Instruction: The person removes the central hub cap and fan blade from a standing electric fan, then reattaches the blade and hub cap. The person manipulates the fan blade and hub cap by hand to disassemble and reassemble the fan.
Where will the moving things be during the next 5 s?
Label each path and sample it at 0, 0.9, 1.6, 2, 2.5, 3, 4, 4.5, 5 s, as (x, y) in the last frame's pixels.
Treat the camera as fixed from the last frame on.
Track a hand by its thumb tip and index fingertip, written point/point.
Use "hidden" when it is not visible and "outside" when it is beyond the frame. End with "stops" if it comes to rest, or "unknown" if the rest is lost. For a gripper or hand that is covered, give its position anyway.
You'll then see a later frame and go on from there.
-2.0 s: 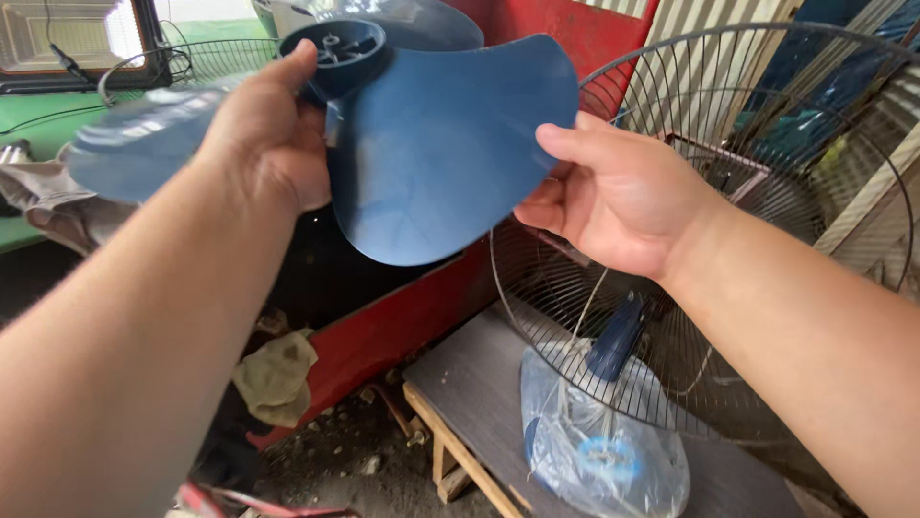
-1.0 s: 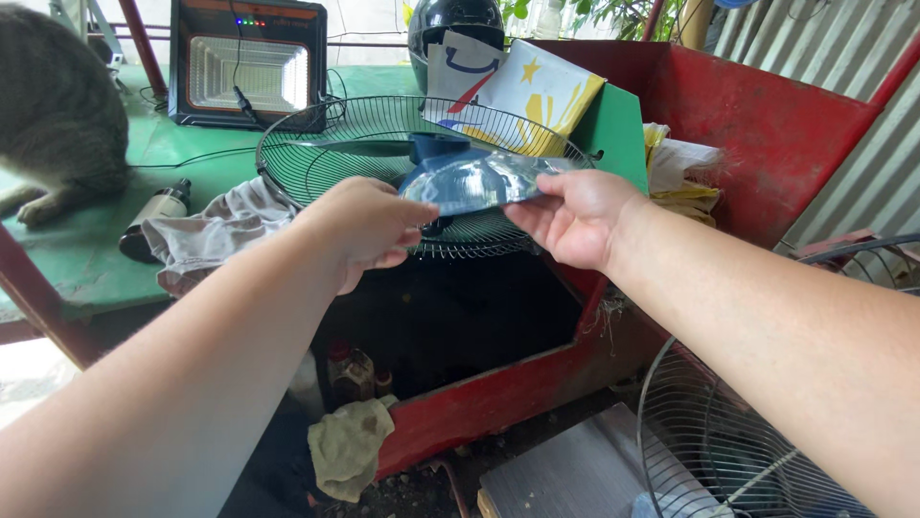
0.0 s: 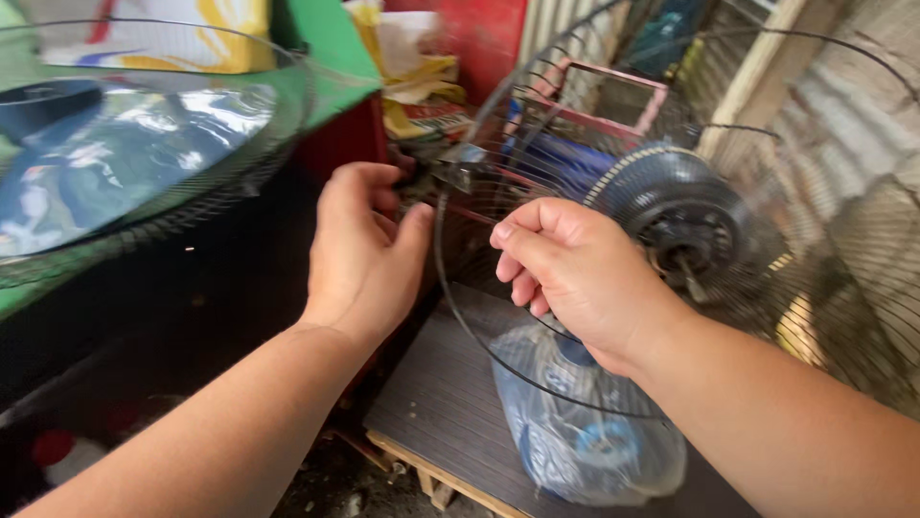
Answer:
left hand: (426, 205)/(392, 169) (643, 255)/(638, 273) (651, 252)/(649, 263) (643, 262)/(634, 273) (639, 268)/(638, 277) (653, 245)/(652, 266) (660, 239)/(660, 265) (640, 259)/(636, 270) (664, 275)/(670, 287)
right hand: (503, 234)/(499, 248) (705, 275)/(700, 274) (700, 266)/(697, 272) (693, 254)/(692, 256) (695, 248)/(689, 259) (730, 272)/(727, 289) (740, 299)/(734, 303) (724, 308)/(715, 309) (689, 278)/(676, 279)

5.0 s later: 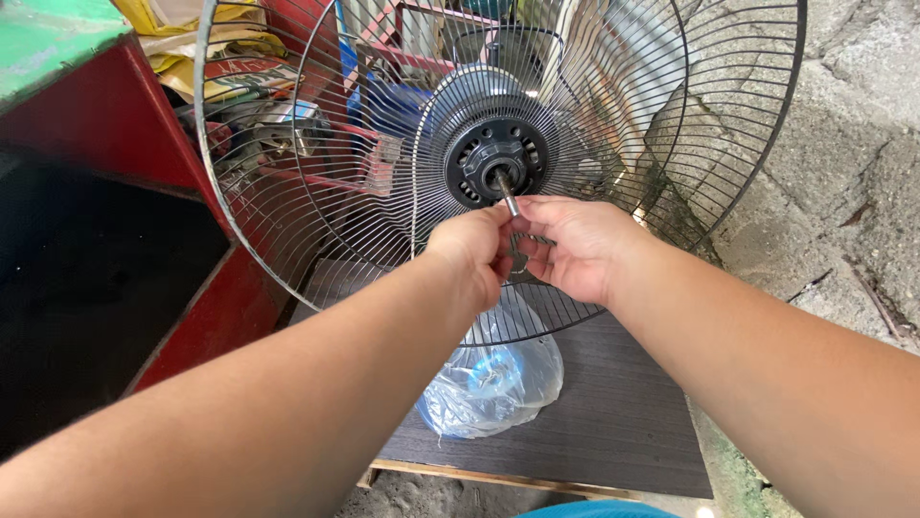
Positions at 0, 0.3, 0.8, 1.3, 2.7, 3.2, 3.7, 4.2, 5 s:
left hand: (505, 201)/(511, 213) (514, 201)/(517, 219) (483, 228)/(485, 243) (481, 199)/(482, 221) (498, 231)/(502, 242) (477, 211)/(473, 224) (487, 184)/(479, 201) (500, 171)/(486, 190) (504, 172)/(479, 195)
right hand: (523, 200)/(513, 204) (524, 192)/(521, 193) (508, 168)/(510, 174) (500, 209)/(507, 208) (646, 211)/(646, 216) (662, 226)/(667, 246) (563, 209)/(580, 216) (553, 197)/(555, 207) (559, 208)/(561, 216)

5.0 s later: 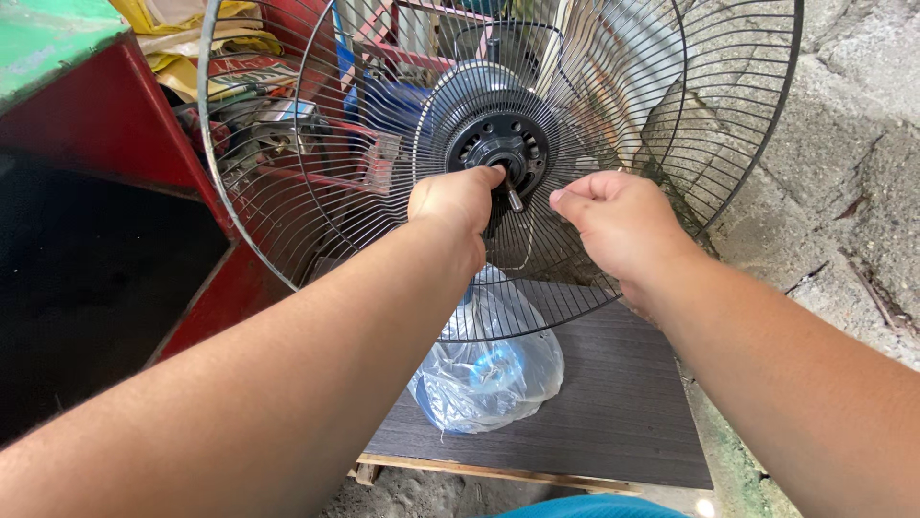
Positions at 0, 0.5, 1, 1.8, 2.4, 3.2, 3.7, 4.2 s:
left hand: (499, 162)/(474, 186) (491, 170)/(476, 189) (487, 164)/(476, 188) (494, 145)/(485, 174) (512, 249)/(505, 243) (431, 344)/(430, 343) (454, 277)/(434, 282) (462, 258)/(441, 262)
right hand: (554, 197)/(555, 205) (557, 199)/(558, 205) (548, 182)/(547, 185) (550, 149)/(551, 148) (563, 238)/(560, 244) (586, 228)/(579, 240) (581, 209)/(584, 216) (559, 174)/(560, 188)

